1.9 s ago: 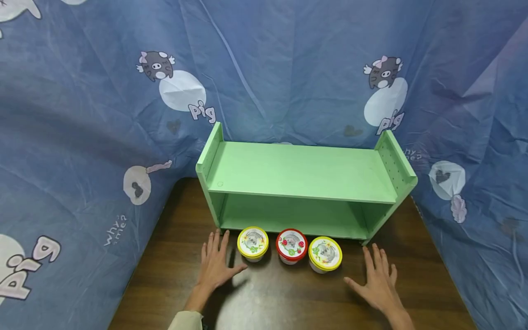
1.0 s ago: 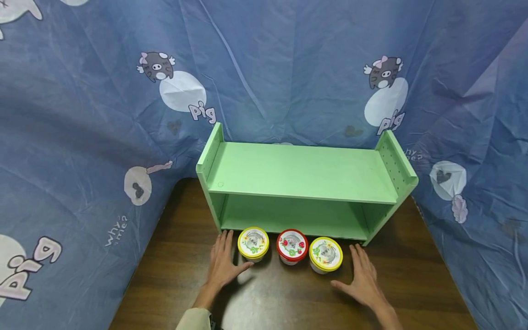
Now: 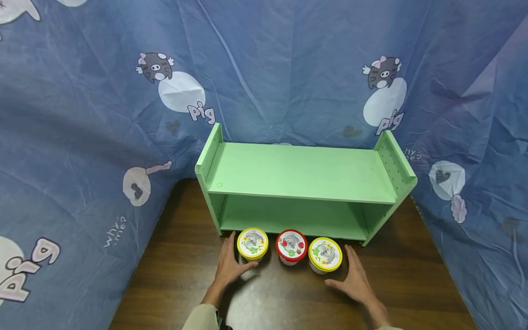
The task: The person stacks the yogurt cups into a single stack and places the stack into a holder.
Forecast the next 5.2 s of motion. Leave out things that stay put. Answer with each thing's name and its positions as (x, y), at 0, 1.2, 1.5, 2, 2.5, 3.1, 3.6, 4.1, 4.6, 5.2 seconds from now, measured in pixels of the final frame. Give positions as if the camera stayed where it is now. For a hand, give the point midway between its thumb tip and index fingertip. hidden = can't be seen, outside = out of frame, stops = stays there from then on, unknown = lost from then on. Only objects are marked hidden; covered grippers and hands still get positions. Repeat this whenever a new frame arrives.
yogurt cup with yellow lid: (325, 255) (325, 255) (325, 255) (325, 255) (324, 255) (325, 255) (328, 254) (329, 248) (328, 243) (319, 238)
right hand: (329, 257) (325, 255) (322, 255) (322, 254) (321, 255) (320, 255) (323, 254) (324, 247) (322, 242) (315, 237)

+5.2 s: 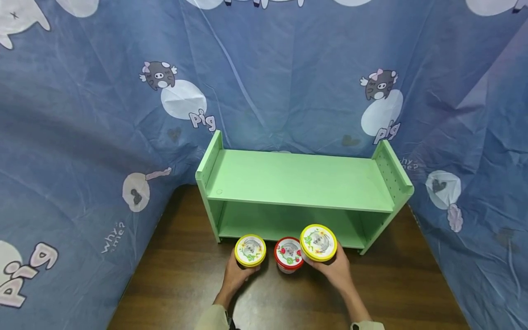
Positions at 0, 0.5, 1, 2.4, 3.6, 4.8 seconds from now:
yogurt cup with yellow lid: (318, 245) (311, 243) (306, 241) (296, 243) stops
right hand: (314, 244) (307, 242) (302, 241) (293, 243) stops

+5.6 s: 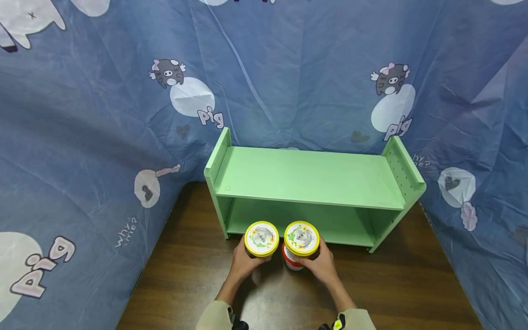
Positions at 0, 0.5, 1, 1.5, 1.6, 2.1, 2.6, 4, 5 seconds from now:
yogurt cup with yellow lid: (262, 241) (262, 236) (263, 231) (265, 227) (267, 226) (274, 223) (284, 224) (301, 227) (302, 227)
left hand: (260, 239) (262, 234) (262, 230) (264, 225) (266, 225) (273, 221) (282, 222) (296, 226) (298, 226)

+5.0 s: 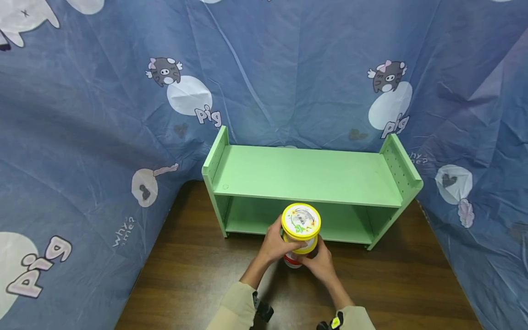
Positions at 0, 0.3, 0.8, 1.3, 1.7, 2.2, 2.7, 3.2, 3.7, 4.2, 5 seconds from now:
left hand: (296, 225) (295, 224) (295, 225) (292, 225) (289, 228) (286, 232) (284, 236) (282, 239) (281, 242) (281, 245) (283, 247)
right hand: (297, 239) (297, 239) (298, 239) (302, 239) (305, 239) (311, 238) (316, 236) (323, 233) (329, 228) (336, 224) (351, 214)

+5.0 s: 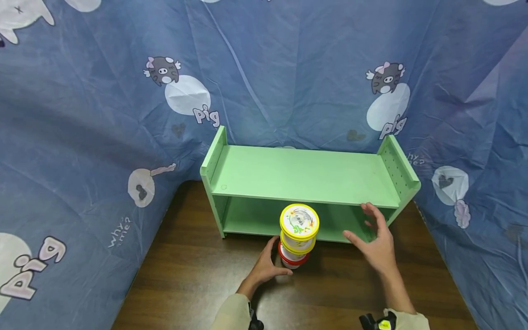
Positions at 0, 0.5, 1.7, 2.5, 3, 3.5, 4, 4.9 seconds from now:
right hand: (349, 215) (358, 208) (395, 196) (397, 193) (394, 189) (391, 188) (389, 186) (386, 186)

